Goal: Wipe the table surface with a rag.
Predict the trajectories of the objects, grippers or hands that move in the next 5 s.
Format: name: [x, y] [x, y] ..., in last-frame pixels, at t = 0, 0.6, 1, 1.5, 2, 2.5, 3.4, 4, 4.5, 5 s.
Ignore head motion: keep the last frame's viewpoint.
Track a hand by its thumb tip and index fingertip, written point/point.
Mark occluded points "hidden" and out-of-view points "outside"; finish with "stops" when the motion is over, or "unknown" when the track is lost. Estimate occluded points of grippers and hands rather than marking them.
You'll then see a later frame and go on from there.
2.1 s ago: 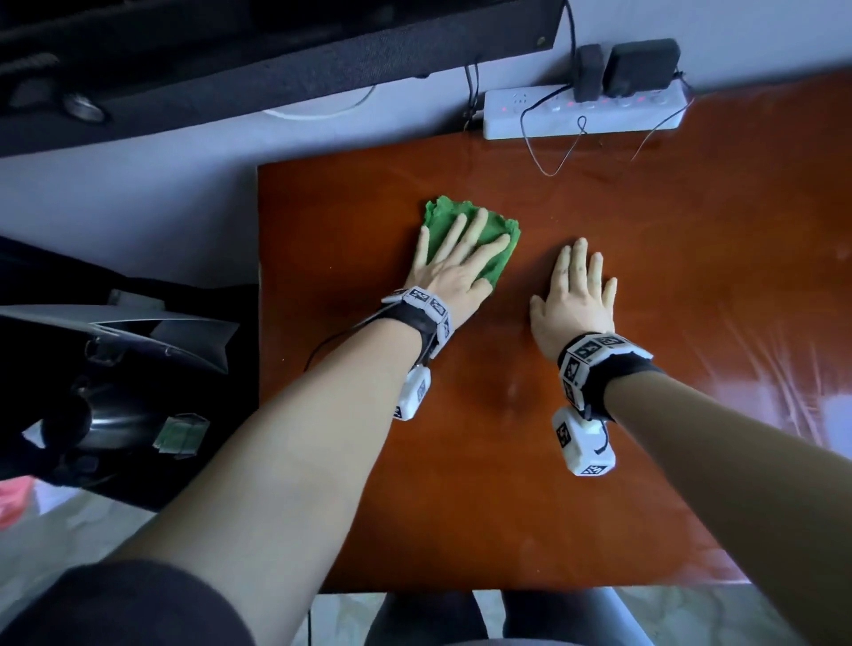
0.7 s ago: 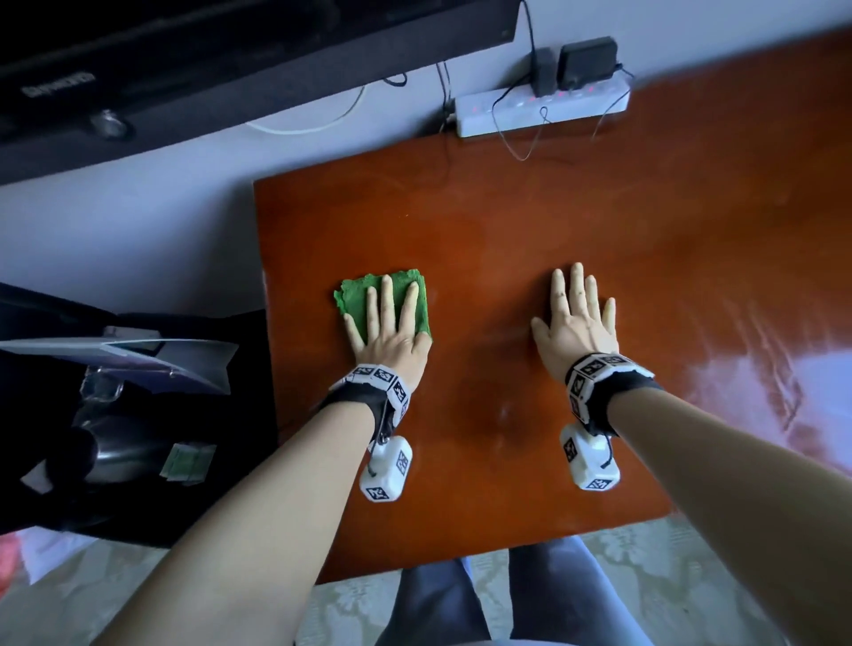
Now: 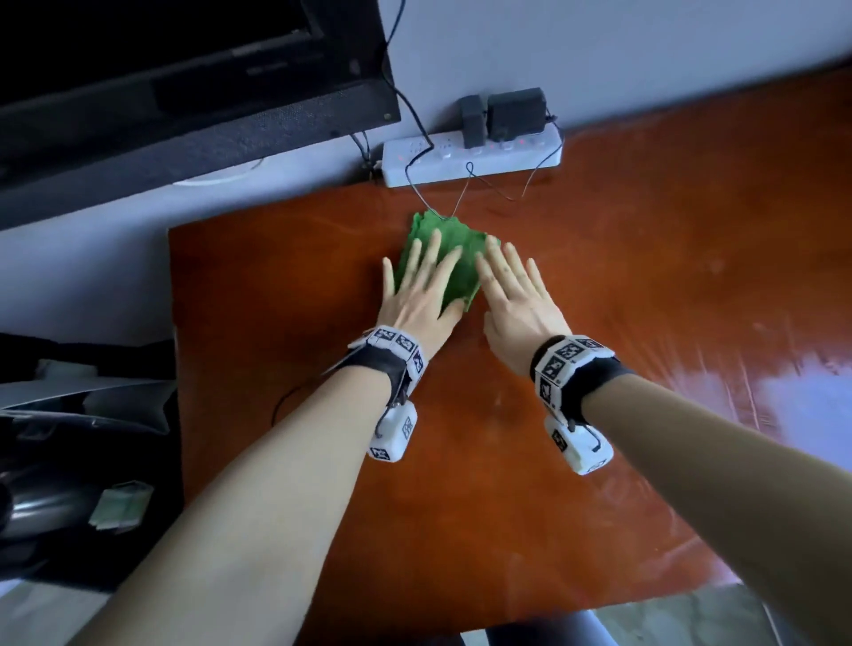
green rag: [443, 256] [484, 250] [315, 285] [576, 283] [484, 433] [293, 466] [209, 428] [201, 355] [207, 445] [201, 330]
left hand: [454, 301]/[457, 247] [294, 358]/[270, 321] [273, 385]/[258, 337] [276, 385]/[259, 339] [279, 472]/[277, 420] [220, 594]/[218, 531] [210, 583]/[216, 527] [205, 521]/[214, 472] [202, 573]/[213, 523] [189, 552]/[201, 503]
right hand: [498, 313]/[486, 251] [439, 277]/[465, 231] [300, 329]/[286, 283] [539, 312]/[552, 264] [444, 466]/[457, 413] [273, 514]/[257, 464] [196, 473]/[172, 435] [186, 393]/[164, 357] [193, 489]/[167, 453] [191, 369]/[169, 337]

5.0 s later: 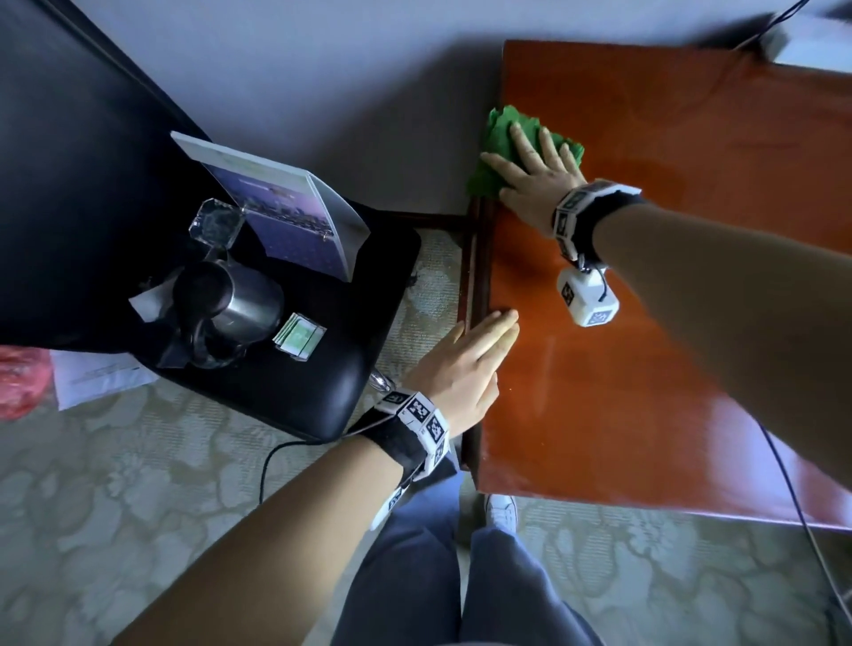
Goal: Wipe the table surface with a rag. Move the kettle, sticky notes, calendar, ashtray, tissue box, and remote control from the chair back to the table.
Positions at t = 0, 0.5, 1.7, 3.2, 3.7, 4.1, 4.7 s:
green rag: [523, 155] [514, 378] [516, 471] [516, 471] [516, 471] [516, 471] hidden
steel electric kettle: [226, 306] [226, 306] [226, 306] [109, 276] hidden hidden hidden
green sticky notes in clear holder: [300, 336] [300, 336] [300, 336] [234, 272] outside hidden hidden
left hand: [492, 368]/[512, 324] [419, 435]/[428, 387] [155, 391]/[157, 356] [37, 348]/[43, 340] unknown
right hand: [503, 192]/[485, 153] [495, 420]/[474, 373] [262, 387]/[284, 344] [203, 292]/[221, 206] unknown

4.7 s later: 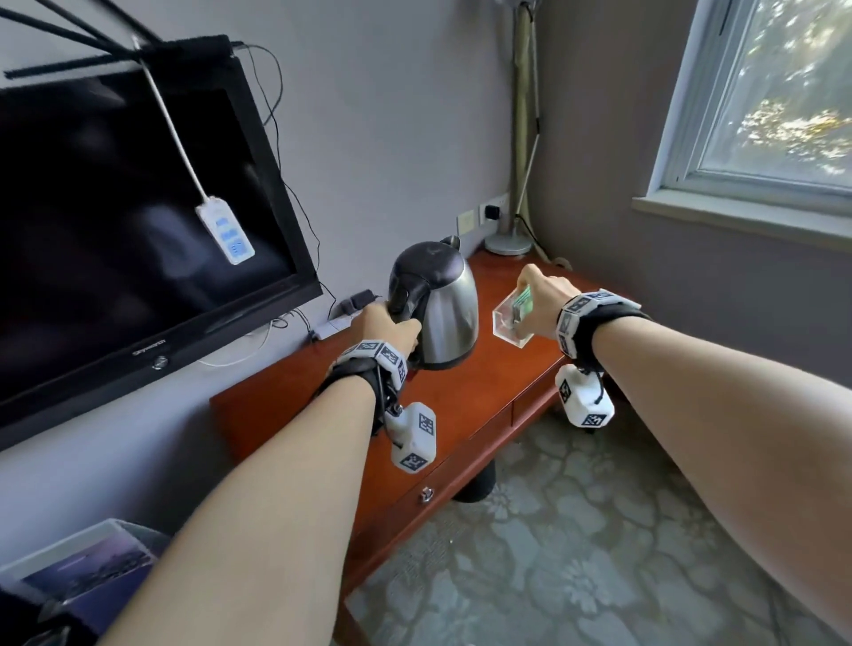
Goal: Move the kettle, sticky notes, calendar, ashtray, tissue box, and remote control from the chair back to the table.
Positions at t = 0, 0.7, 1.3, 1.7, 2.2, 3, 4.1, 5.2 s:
steel electric kettle: [434, 304] [472, 240] [489, 234] [487, 241] [487, 243] [486, 244] [486, 240] [526, 218]
green sticky notes in clear holder: [514, 316] [530, 262] [531, 253] [528, 268] [524, 280] stops
left hand: [406, 328]/[410, 328] [463, 252]/[462, 257] [488, 245]/[487, 249] [490, 252]/[487, 253] [491, 255]/[488, 255] [479, 264]/[479, 268] [468, 247]/[472, 253] [504, 202]/[508, 202]
right hand: [506, 330]/[522, 296] [527, 267]/[538, 248] [527, 253]/[535, 244] [529, 269]/[532, 257] [531, 281]/[527, 267] [511, 264]/[513, 259] [497, 249]/[496, 248] [549, 210]/[544, 209]

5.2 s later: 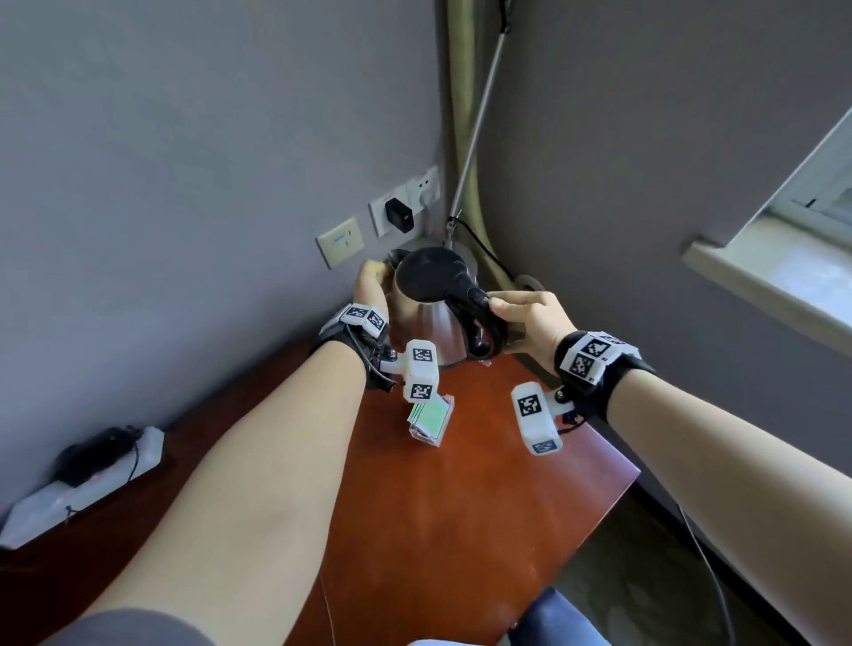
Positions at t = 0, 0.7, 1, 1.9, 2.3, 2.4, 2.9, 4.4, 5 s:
steel electric kettle: [439, 305] [465, 314] [468, 313] [461, 322] [461, 326] [461, 326] [461, 326] hidden hidden
green sticky notes in clear holder: [430, 418] [430, 418] [430, 418] [430, 418] [430, 418] [430, 418] [430, 412] outside outside
left hand: [385, 267]/[391, 276] [421, 290]/[435, 290] [424, 292]/[437, 291] [417, 308]/[427, 302] [397, 329]/[399, 326] [408, 361]/[403, 355] [444, 439]/[410, 415] outside outside
right hand: [488, 309]/[478, 296] [509, 319]/[506, 299] [518, 312]/[513, 298] [508, 315]/[505, 307] [544, 300]/[541, 303] [558, 321]/[553, 324] [453, 407]/[448, 410] outside outside

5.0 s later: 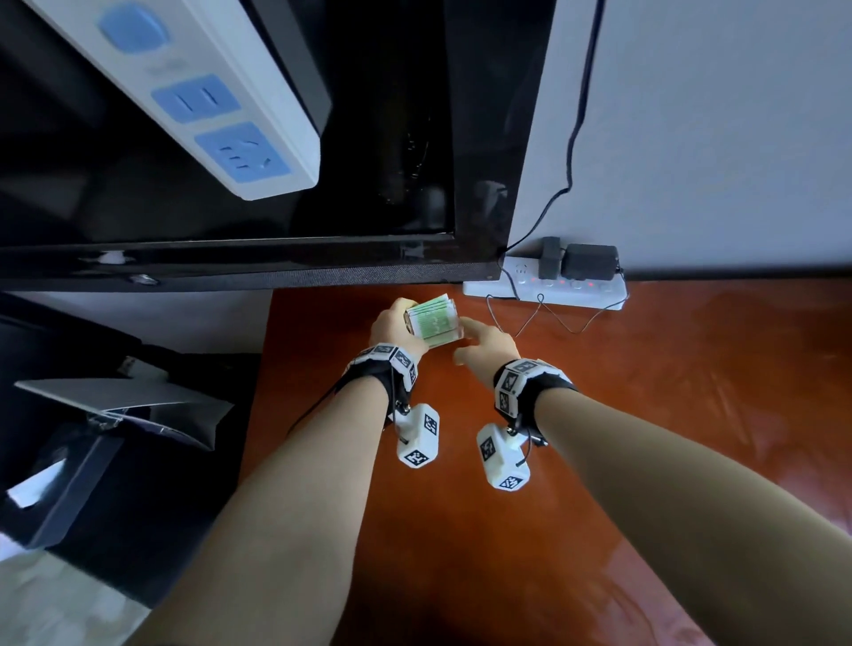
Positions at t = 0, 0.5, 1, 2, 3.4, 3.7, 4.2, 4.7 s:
left hand: [430, 341]/[417, 314] [429, 337]/[410, 306] [421, 358]/[406, 330] outside outside outside [19, 446]/[15, 447] [110, 420]/[85, 408]
right hand: [458, 358]/[457, 317] [454, 358]/[459, 307] [474, 357]/[468, 334] outside outside/[11, 553] [24, 469]/[44, 451] [54, 414]/[62, 392] [59, 402]/[66, 389]

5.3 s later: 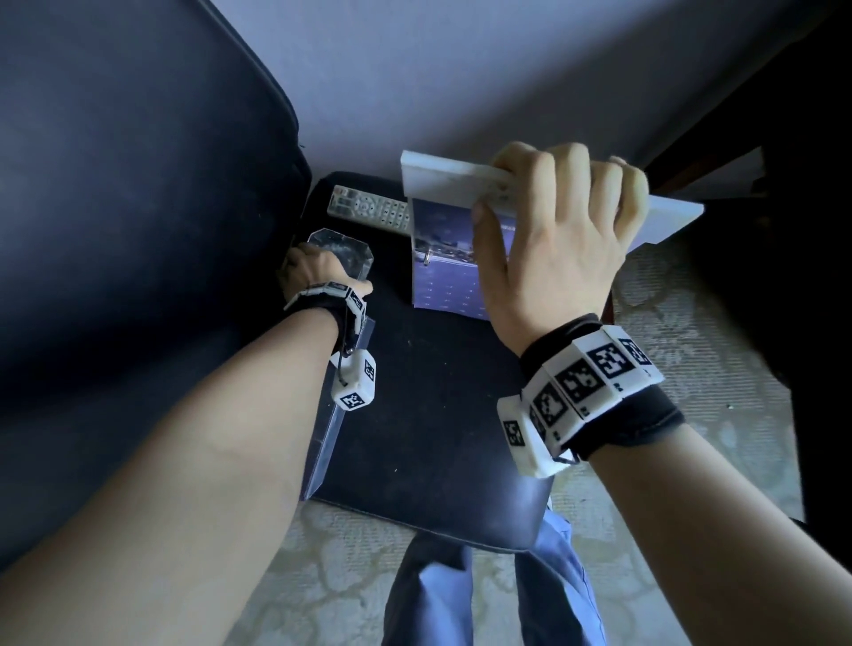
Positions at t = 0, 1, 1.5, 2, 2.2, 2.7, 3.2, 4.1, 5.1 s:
purple desk calendar: [499, 240] outside hidden hidden hidden hidden hidden outside outside
clear glass ashtray: [338, 257] hidden hidden hidden hidden hidden hidden outside outside
left hand: [369, 287]/[307, 261] outside/[754, 9] unknown

